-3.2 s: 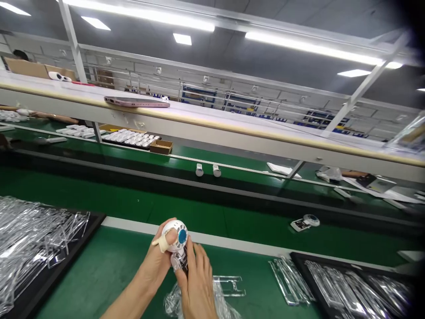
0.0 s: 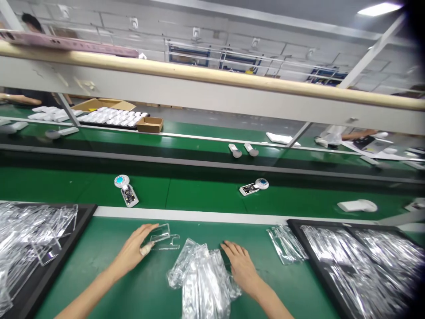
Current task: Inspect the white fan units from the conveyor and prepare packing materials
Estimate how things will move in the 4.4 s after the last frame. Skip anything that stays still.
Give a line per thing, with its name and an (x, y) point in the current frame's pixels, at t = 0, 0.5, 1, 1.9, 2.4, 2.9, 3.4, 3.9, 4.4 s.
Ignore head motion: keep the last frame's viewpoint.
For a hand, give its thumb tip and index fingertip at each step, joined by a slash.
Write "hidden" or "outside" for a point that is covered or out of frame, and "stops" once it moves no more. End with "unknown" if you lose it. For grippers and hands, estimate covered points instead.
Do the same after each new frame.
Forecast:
white handheld fan with blue center: (254, 187) (254, 187) (254, 187) (254, 187) (254, 187) (229, 173) (240, 181) hidden hidden
clear plastic cover: (228, 248) (238, 247) (247, 251) (241, 241) (235, 245) (222, 239) (206, 232) (183, 223) (173, 224)
clear plastic cover: (157, 235) (147, 247) (151, 251) (167, 245) (172, 241) stops
left hand: (152, 239)/(158, 225) (148, 234)/(140, 233) (129, 264)/(157, 244) (173, 247)/(175, 231) (189, 201)/(186, 195) (224, 184)/(220, 179) (212, 176)/(204, 173) (178, 190)/(174, 191) (165, 193)/(164, 193)
right hand: (240, 265)/(221, 244) (238, 247)/(239, 239) (258, 257)/(252, 241) (245, 248)/(243, 237) (239, 249)/(240, 235) unknown

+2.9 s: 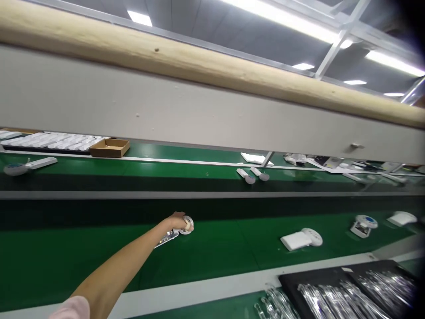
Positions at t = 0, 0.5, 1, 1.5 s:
left hand: (193, 227)/(189, 218) (156, 232)/(152, 222) outside/(57, 291) outside/(22, 307)

